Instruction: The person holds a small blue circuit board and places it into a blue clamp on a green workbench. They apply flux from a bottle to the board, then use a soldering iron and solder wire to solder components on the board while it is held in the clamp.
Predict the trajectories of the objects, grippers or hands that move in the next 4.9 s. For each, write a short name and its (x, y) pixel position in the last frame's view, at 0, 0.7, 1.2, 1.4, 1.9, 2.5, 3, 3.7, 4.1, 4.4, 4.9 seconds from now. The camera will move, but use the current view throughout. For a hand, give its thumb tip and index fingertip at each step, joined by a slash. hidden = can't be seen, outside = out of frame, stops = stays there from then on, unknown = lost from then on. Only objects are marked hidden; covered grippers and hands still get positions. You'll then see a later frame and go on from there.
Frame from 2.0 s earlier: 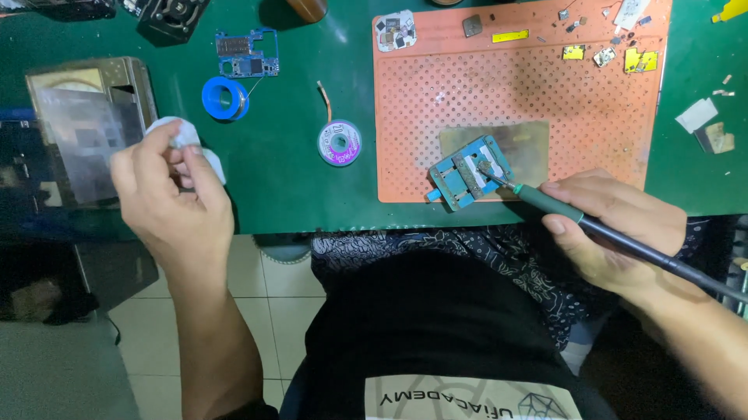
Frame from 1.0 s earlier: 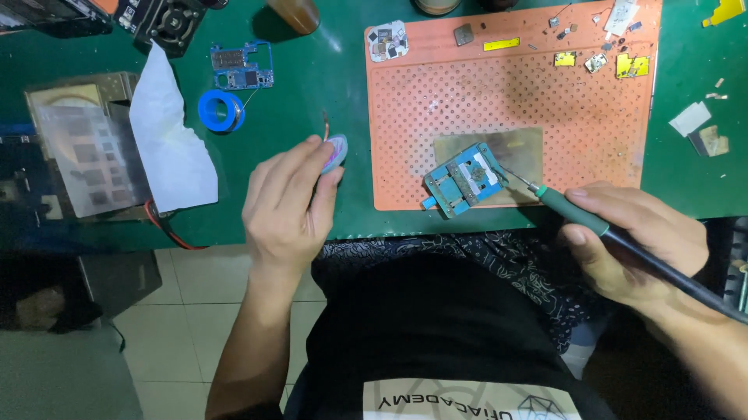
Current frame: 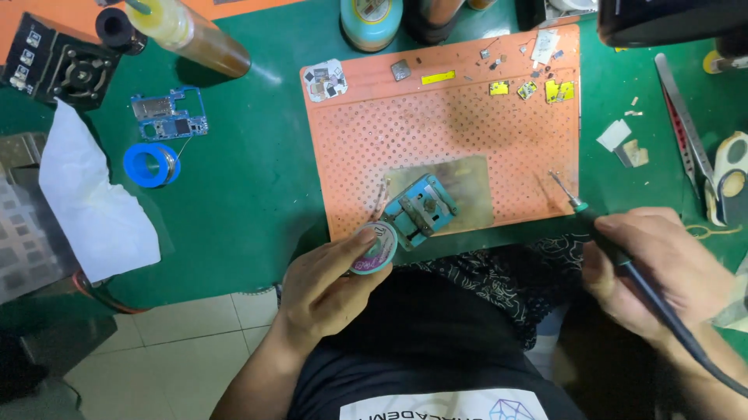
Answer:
desoldering wick spool with purple label: (373, 249) (401, 222) (414, 259) (433, 256) (440, 253) stops
green-handled soldering iron: (614, 252) (631, 241) (612, 256) (552, 259) (526, 254) (521, 252) (516, 255) stops
left hand: (389, 254)/(376, 263) (416, 244)/(421, 234) (420, 264)/(426, 275) (430, 275)/(422, 282) (437, 272)/(438, 269) stops
right hand: (591, 251)/(604, 227) (608, 229)/(607, 211) (576, 253)/(593, 226) (519, 255)/(531, 236) (497, 252)/(501, 227) (492, 249)/(494, 221) (485, 250)/(489, 223) (485, 251)/(485, 226) (492, 247)/(493, 223) (490, 249)/(490, 224) (486, 250)/(484, 224)

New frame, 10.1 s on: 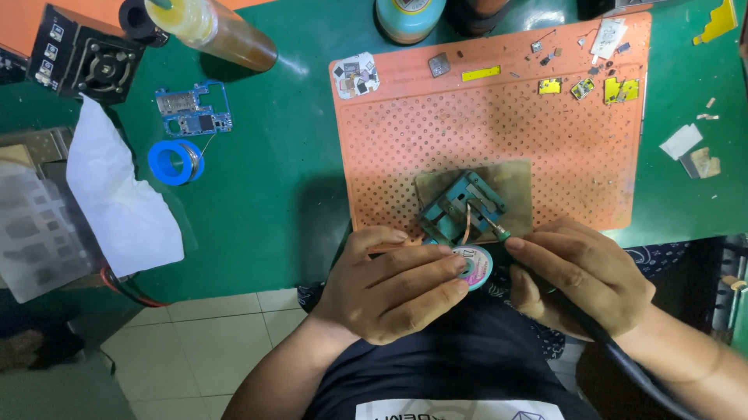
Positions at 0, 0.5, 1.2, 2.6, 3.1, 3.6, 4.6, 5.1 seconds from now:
green-handled soldering iron: (548, 283) (553, 283) (549, 285) (562, 285) (561, 293) (562, 290) (554, 293) (552, 294)
right hand: (510, 274)/(513, 247) (517, 274)/(521, 245) (513, 273)/(516, 245) (522, 275)/(529, 246) (521, 280)/(525, 253) (520, 278)/(526, 249) (514, 279)/(517, 252) (514, 278)/(517, 251)

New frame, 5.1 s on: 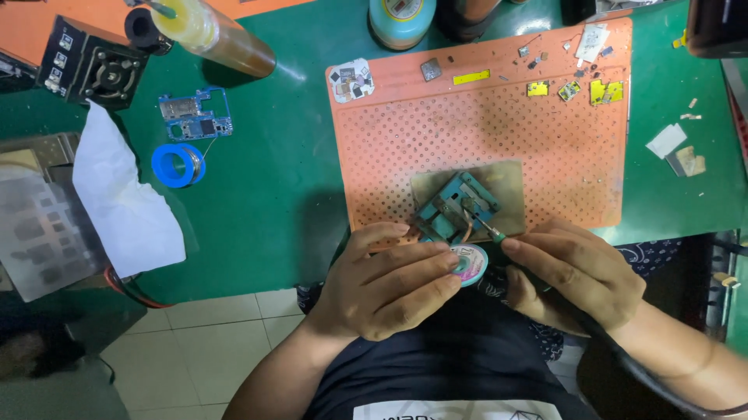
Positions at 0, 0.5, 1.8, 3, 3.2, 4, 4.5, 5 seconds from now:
desoldering wick spool with purple label: (464, 265) (463, 265) (432, 268) (474, 276) (476, 276) stops
green-handled soldering iron: (546, 286) (544, 285) (529, 217) (570, 294) (566, 291) stops
blue circuit board clamp: (457, 209) (457, 209) (452, 212) (475, 198) stops
left hand: (459, 281)/(457, 282) (458, 283)/(453, 282) (426, 287)/(417, 285) (463, 298)/(464, 298) (462, 300)/(466, 297) (459, 307)/(468, 299) (464, 299)/(468, 296) (468, 297)/(469, 292)
right hand: (509, 271)/(512, 245) (506, 271)/(508, 244) (498, 241)/(490, 221) (537, 284)/(536, 259) (531, 283)/(534, 255) (530, 280)/(529, 254) (527, 276)/(529, 249) (528, 274)/(529, 247)

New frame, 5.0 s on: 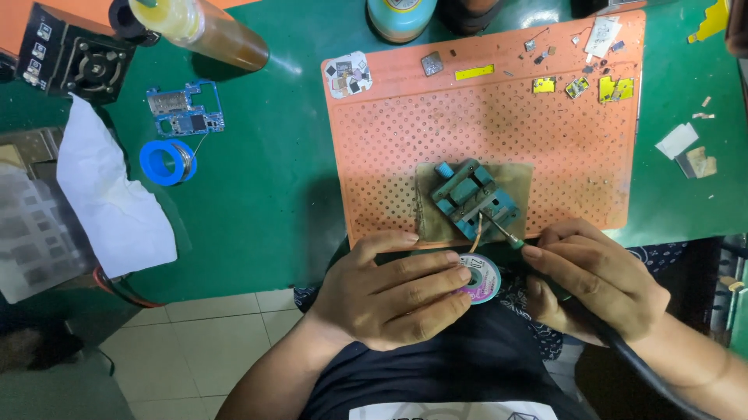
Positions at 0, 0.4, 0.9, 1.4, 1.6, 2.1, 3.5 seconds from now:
right hand: (528, 279)/(530, 251) (528, 282)/(530, 252) (530, 278)/(532, 252) (532, 280)/(536, 253) (532, 278)/(536, 252) (536, 281)/(540, 255) (537, 290)/(542, 262)

